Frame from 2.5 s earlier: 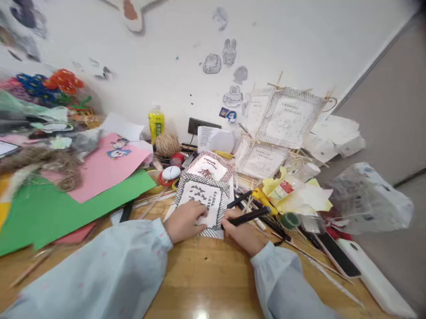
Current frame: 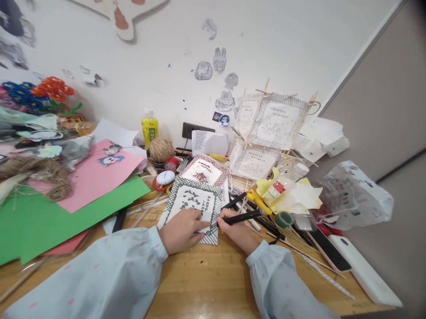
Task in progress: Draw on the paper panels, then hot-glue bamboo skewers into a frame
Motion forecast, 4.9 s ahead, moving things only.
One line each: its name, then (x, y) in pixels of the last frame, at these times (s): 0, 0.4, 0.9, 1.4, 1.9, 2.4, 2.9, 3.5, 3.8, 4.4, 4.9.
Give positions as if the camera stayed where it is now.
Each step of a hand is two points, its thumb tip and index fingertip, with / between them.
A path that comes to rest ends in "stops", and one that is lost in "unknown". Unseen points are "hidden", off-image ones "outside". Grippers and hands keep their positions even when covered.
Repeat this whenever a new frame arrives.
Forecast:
green-patterned paper panel: (192, 210) (192, 211) (192, 211) (192, 212) (192, 212) (190, 215) (190, 214) (189, 217) (189, 216) (188, 221) (188, 221)
black marker pen: (240, 217) (243, 211) (240, 217) (243, 212) (241, 211) (242, 214) (240, 209) (240, 215) (239, 208) (239, 217) (243, 210)
left hand: (203, 234)/(211, 227) (203, 236)/(210, 228) (203, 238)/(210, 226) stops

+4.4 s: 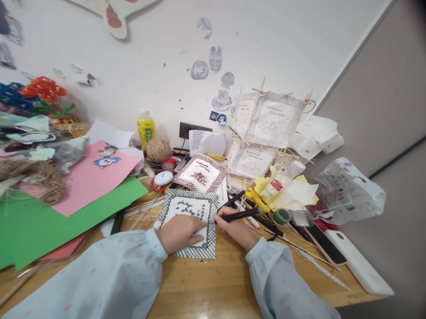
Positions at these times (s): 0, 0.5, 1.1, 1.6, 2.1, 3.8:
green-patterned paper panel: (188, 222) (187, 221) (187, 222) (186, 225) (186, 226) (176, 220)
black marker pen: (238, 215) (242, 208) (238, 216) (241, 211) (238, 215) (243, 223)
left hand: (201, 237)/(207, 227) (202, 239)/(205, 233) (202, 244)/(207, 227) (201, 246)/(207, 226) (200, 249)/(208, 227) (180, 188)/(175, 190)
right hand: (215, 217)/(219, 223) (221, 215)/(224, 222) (216, 217)/(220, 224) (219, 215)/(224, 224) (216, 218)/(221, 225) (225, 215)/(212, 203)

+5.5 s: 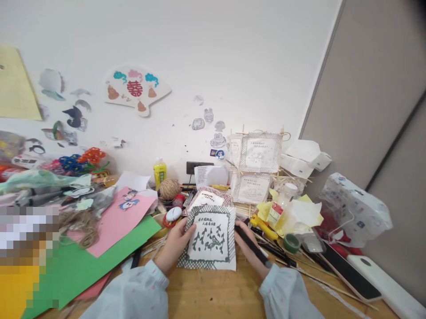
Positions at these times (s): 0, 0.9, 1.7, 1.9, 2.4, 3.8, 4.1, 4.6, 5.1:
green-patterned paper panel: (210, 237) (209, 230) (209, 231) (209, 230) (211, 231) (201, 244) (195, 242) (194, 262) (204, 272)
black marker pen: (252, 245) (246, 249) (247, 250) (247, 250) (243, 258) (252, 244) (250, 255) (261, 234) (263, 229)
left hand: (197, 225)/(197, 220) (190, 221)/(189, 216) (189, 220)/(187, 228) (188, 219)/(190, 223) (201, 233)/(202, 220) (207, 265)/(215, 264) (207, 258)/(212, 255) (198, 286)/(220, 274) (222, 282)/(225, 251)
right hand: (235, 230)/(233, 223) (234, 231)/(235, 223) (234, 230)/(235, 221) (234, 230)/(236, 221) (231, 233)/(232, 224) (224, 242)/(226, 248) (228, 237)/(229, 229) (242, 225)/(237, 225) (242, 223)/(239, 228)

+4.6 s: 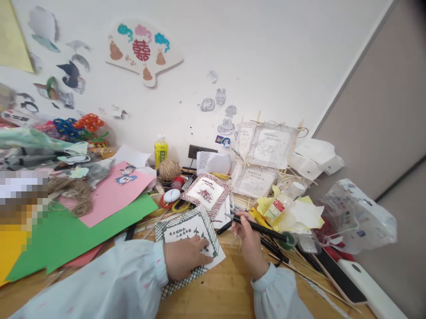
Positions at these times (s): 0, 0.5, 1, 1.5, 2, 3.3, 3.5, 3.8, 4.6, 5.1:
green-patterned paper panel: (187, 245) (196, 256) (185, 259) (185, 262) stops
black marker pen: (260, 229) (262, 224) (245, 233) (242, 240) (243, 236) (244, 237) (243, 234) (243, 244) (242, 248) (242, 251)
left hand: (190, 269)/(212, 261) (213, 268)/(219, 239) (211, 261)/(212, 237) (213, 266)/(213, 237) (213, 265)/(213, 237) (213, 269)/(214, 240) (213, 270)/(214, 241) (213, 264)/(211, 238) stops
right hand: (242, 217)/(236, 216) (242, 216)/(238, 220) (223, 233)/(227, 243) (219, 239)/(224, 247) (221, 236)/(226, 246) (221, 236)/(224, 245) (223, 237)/(228, 247) (220, 241)/(223, 250) (218, 245)/(220, 253) (217, 246)/(220, 256)

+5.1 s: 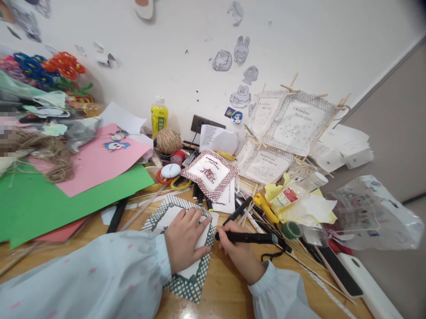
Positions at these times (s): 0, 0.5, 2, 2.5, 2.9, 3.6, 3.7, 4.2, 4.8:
green-patterned paper panel: (179, 242) (180, 239) (238, 216) (237, 218) (208, 198) (200, 206) stops
black marker pen: (246, 237) (258, 237) hidden hidden (262, 223) (245, 230) (254, 230) (248, 229) (243, 232)
left hand: (212, 246)/(211, 218) (211, 234)/(211, 213) (215, 205)/(224, 210) (228, 219)/(229, 211) (194, 183)/(192, 181) (186, 175)/(187, 168) (193, 185)/(194, 179) (205, 224)/(208, 220) (205, 231)/(204, 226)
right hand: (219, 230)/(221, 240) (232, 218)/(230, 219) (249, 209)/(244, 209) (255, 208)/(249, 205) (243, 212)/(242, 211) (232, 211)/(239, 203) (238, 209)/(242, 202) (219, 225)/(219, 230) (216, 228)/(220, 241)

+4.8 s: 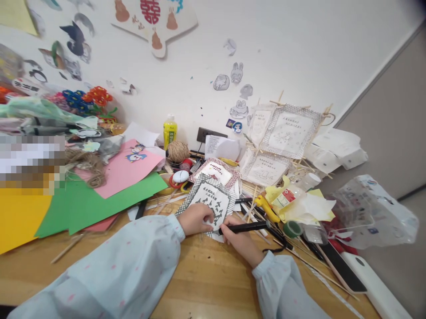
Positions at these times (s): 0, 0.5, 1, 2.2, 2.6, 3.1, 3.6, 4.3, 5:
green-patterned paper panel: (206, 206) (207, 207) (207, 207) (206, 207) (206, 205) (205, 206) (204, 208) (202, 210) (200, 212)
black marker pen: (245, 228) (247, 224) (247, 222) (250, 218) (251, 221) (251, 216) (250, 222) (250, 220) (251, 218)
right hand: (221, 225)/(225, 236) (224, 226)/(228, 234) (226, 226)/(230, 235) (230, 225)/(231, 233) (229, 220)/(232, 230) stops

